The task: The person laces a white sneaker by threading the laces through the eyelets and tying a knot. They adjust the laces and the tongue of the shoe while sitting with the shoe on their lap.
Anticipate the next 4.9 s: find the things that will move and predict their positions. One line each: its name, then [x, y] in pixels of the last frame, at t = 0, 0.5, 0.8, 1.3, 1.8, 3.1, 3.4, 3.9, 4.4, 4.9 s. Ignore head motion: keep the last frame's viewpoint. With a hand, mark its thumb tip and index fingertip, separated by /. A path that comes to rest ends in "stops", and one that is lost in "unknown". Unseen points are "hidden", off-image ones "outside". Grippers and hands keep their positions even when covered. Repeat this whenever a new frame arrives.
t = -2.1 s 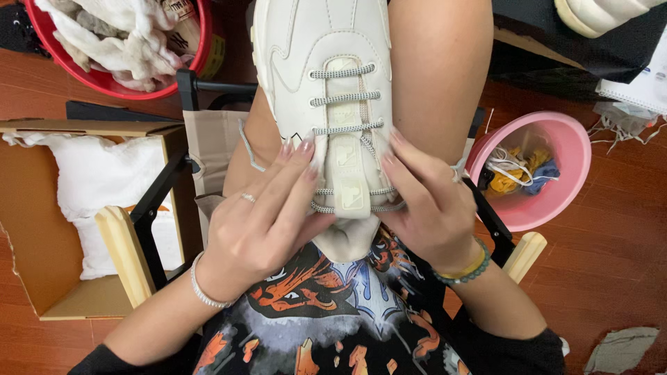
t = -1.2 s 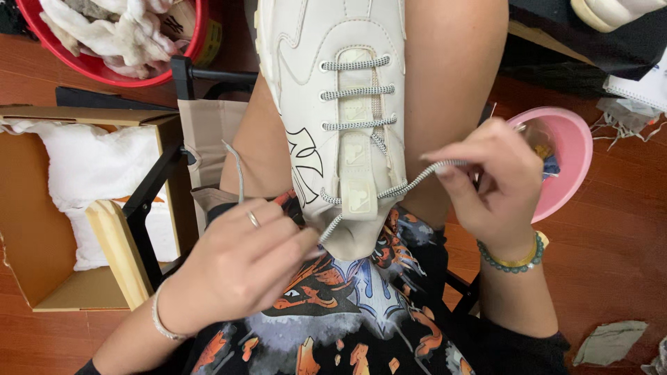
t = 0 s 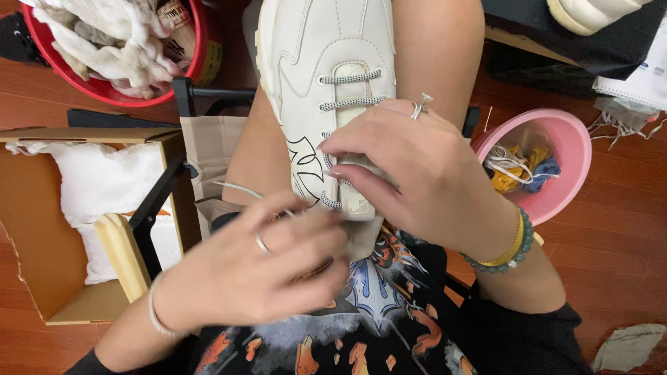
black and white patterned shoelace: [350, 104] [359, 132] [373, 130] [356, 131] stops
left hand: [338, 273]/[347, 256] [314, 197]/[344, 160] [336, 182]/[344, 154] [320, 211]/[316, 193] [295, 207]/[333, 149] [310, 223]/[323, 209] [309, 198]/[337, 174] [314, 253]/[336, 203] [325, 219]/[335, 176] [329, 215]/[345, 174]
right hand: [334, 170]/[332, 148] [388, 188]/[395, 161] [334, 242]/[316, 227] [350, 228]/[371, 215] [374, 221]/[389, 214] [384, 174]/[389, 164] [395, 189]/[370, 182] [404, 183]/[361, 181] [357, 239]/[357, 178] [376, 212]/[359, 189]

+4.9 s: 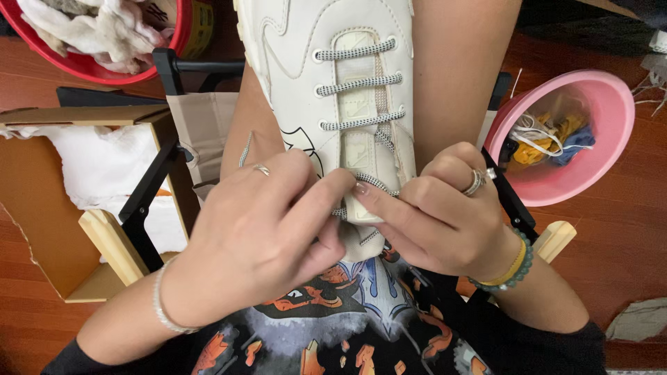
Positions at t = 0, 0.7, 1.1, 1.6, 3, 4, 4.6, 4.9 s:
white sneaker: [336, 104] [336, 106] [337, 105] [335, 106] [329, 106] [321, 108] [315, 109] [315, 110]
black and white patterned shoelace: [362, 122] [361, 122] [356, 175] [360, 123] [370, 119] [364, 115] [356, 112] [347, 111]
left hand: [328, 217]/[346, 172] [313, 254]/[342, 189] [166, 206]/[179, 183] [155, 283]/[170, 286] [329, 201]/[353, 181] [316, 252]/[336, 187] [314, 216]/[297, 211] [310, 215]/[298, 206]
right hand: [383, 210]/[363, 188] [382, 203]/[363, 188] [385, 200]/[367, 187] [380, 205]/[361, 185] [377, 201]/[373, 194] [366, 196]/[377, 193] [343, 199]/[365, 176] [335, 184]/[342, 166]

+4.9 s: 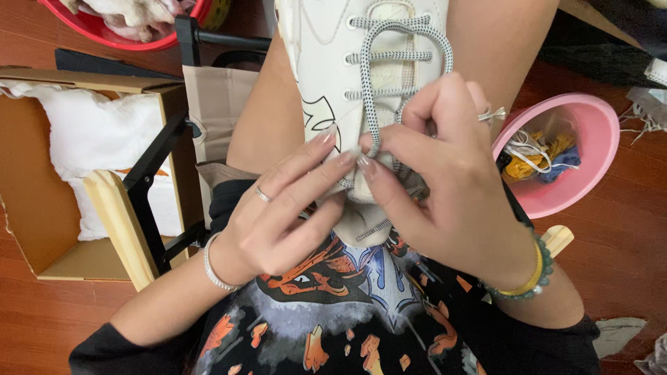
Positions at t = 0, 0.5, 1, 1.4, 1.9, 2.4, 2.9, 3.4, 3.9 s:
white sneaker: [363, 89] [363, 93] [371, 87] [379, 87] [379, 87] [371, 87] [377, 86] [383, 91] [376, 89]
left hand: [337, 199]/[329, 189] [348, 186]/[333, 190] [345, 211]/[338, 195] [273, 311]/[265, 294] [223, 270]/[200, 253] [345, 221]/[329, 214] [342, 225]/[370, 188] [340, 231]/[413, 165] [347, 204]/[414, 151]
right hand: [371, 168]/[381, 150] [365, 196]/[383, 173] [384, 193]/[389, 159] [470, 155]/[480, 144] [460, 130]/[455, 105] [442, 111]/[428, 99] [518, 144]/[519, 133] [619, 148]/[606, 119] [438, 265]/[425, 271]

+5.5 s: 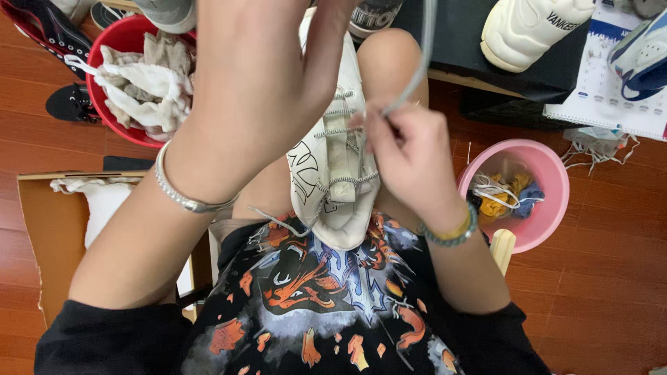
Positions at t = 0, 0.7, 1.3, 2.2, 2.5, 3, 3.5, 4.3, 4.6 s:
white sneaker: [333, 135] [314, 110] [299, 111] stops
black and white patterned shoelace: [347, 132] [343, 154] [324, 155] [322, 161] [324, 165] [321, 165] [318, 164] [323, 167] [324, 165]
left hand: [330, 11]/[338, 1] [307, 218]/[293, 208] [299, 251]/[306, 221] [305, 234]/[301, 187] [313, 217]/[298, 172] [292, 202]/[284, 171] [278, 186]/[253, 147] [304, 180]/[308, 157] [315, 199]/[330, 170]
right hand: [367, 116]/[356, 118] [456, 103]/[437, 113] [414, 243]/[364, 212] [406, 251]/[384, 213] [351, 205]/[358, 156] [367, 174]/[364, 155] [362, 168]/[362, 164] [351, 174]/[363, 164] [353, 179]/[358, 171]

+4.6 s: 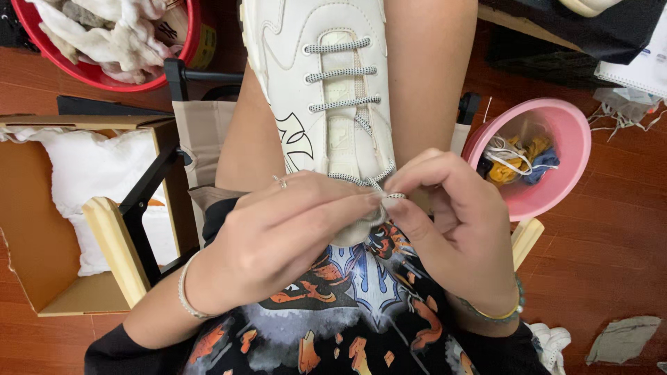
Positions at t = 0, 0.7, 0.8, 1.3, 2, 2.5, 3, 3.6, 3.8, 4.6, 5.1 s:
black and white patterned shoelace: [356, 180] [369, 186] [371, 189] [362, 186] [364, 197] [351, 194] [350, 199] [346, 197] [346, 195] [351, 201] [375, 207]
left hand: [343, 225]/[369, 196] [354, 236]/[356, 207] [357, 236]/[357, 208] [329, 216]/[338, 205] [338, 221]/[348, 206] [274, 188]/[266, 175] [231, 220]/[217, 212] [291, 236]/[282, 218] [276, 225]/[281, 232] [332, 212]/[332, 184] [377, 238]/[372, 189]
right hand: [392, 200]/[399, 188] [380, 221]/[386, 203] [378, 219]/[389, 203] [378, 196]/[379, 178] [374, 205]/[383, 192] [402, 205]/[396, 188] [429, 231]/[438, 226] [511, 207]/[477, 220] [483, 189]/[460, 217] [357, 224]/[360, 188] [364, 213]/[379, 204]

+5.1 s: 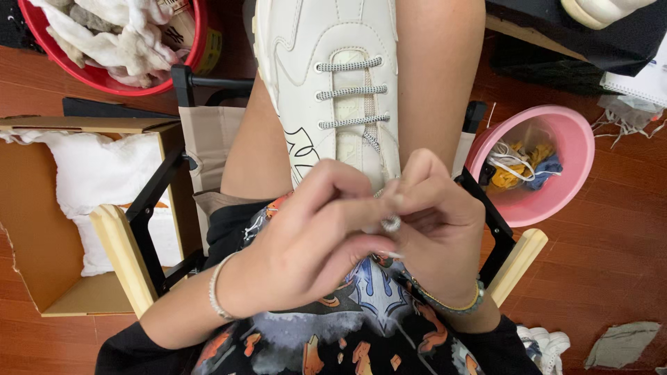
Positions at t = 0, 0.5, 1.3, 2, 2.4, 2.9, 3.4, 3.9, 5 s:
white sneaker: [333, 110] [333, 110] [333, 110] [333, 110] [333, 110] [333, 110] [380, 107] outside outside
black and white patterned shoelace: [388, 221] [385, 220] [380, 207] [368, 211] [363, 210] [376, 213] [393, 219] outside outside
left hand: [391, 253]/[388, 206] [367, 215]/[348, 207] [376, 256]/[370, 246] [341, 247]/[341, 234] [307, 216]/[309, 208] [336, 242]/[306, 170] [358, 227]/[344, 149] [542, 159]/[621, 28] [526, 50]/outside
right hand: [376, 225]/[392, 217] [388, 246]/[400, 234] [378, 213]/[411, 205] [404, 215]/[400, 193] [396, 210]/[410, 201] [421, 209]/[439, 190] [394, 189]/[433, 138] outside outside

